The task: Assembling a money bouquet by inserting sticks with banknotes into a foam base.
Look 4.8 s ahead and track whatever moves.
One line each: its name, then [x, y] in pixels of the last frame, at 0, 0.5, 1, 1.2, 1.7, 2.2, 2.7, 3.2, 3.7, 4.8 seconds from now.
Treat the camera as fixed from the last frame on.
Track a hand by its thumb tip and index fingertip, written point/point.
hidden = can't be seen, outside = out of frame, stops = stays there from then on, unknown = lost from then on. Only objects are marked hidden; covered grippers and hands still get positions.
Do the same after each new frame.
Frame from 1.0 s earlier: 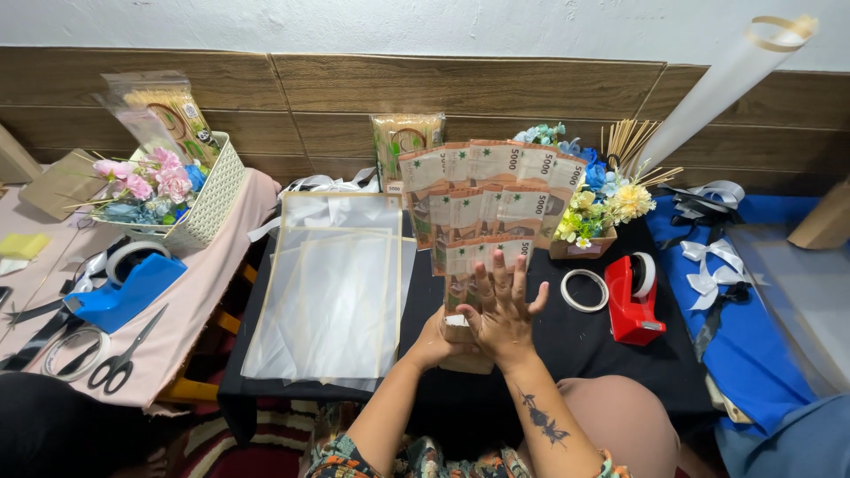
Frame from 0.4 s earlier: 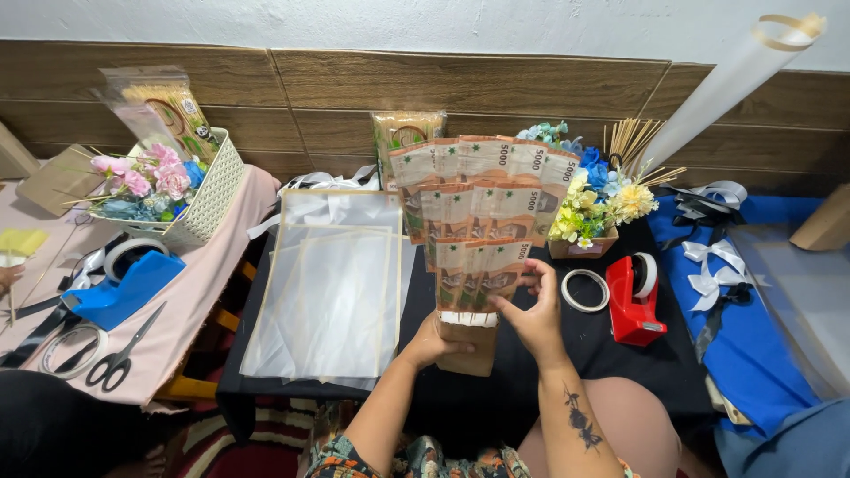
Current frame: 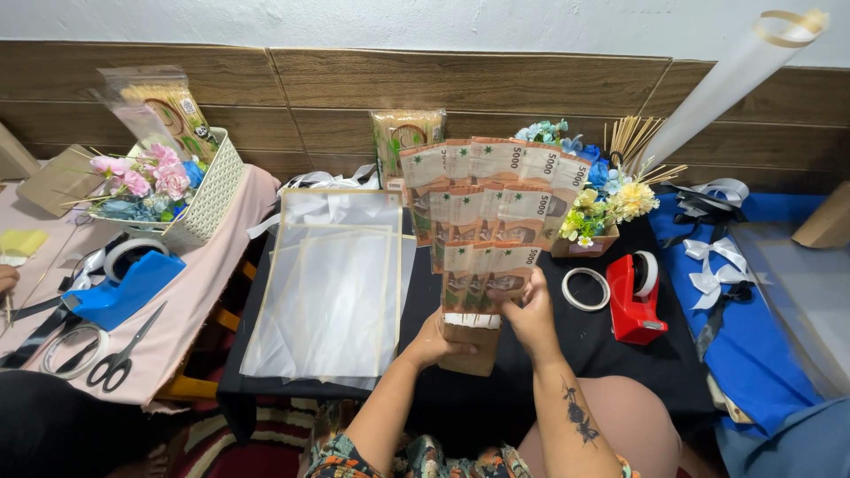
money bouquet on a brown-wrapped foam base: [485, 247] [486, 245] [471, 221] [484, 218] [489, 173] [468, 129] [478, 129] [476, 131] [500, 172] [489, 239]
left hand: [481, 353]/[470, 305] [477, 346]/[464, 293] [464, 332]/[436, 274] [436, 311]/[429, 296] [463, 349]/[445, 316] [462, 349]/[445, 318] [462, 345]/[446, 314] [456, 351]/[443, 322] [453, 342]/[442, 308] [481, 337]/[467, 300]
right hand: [481, 291]/[510, 258] [464, 335]/[485, 296] [459, 331]/[483, 282] [467, 322]/[492, 278] [477, 271]/[492, 239] [462, 216]/[479, 189] [467, 215]/[487, 196] [468, 213]/[482, 194] [483, 272]/[496, 247] [516, 305]/[517, 296]

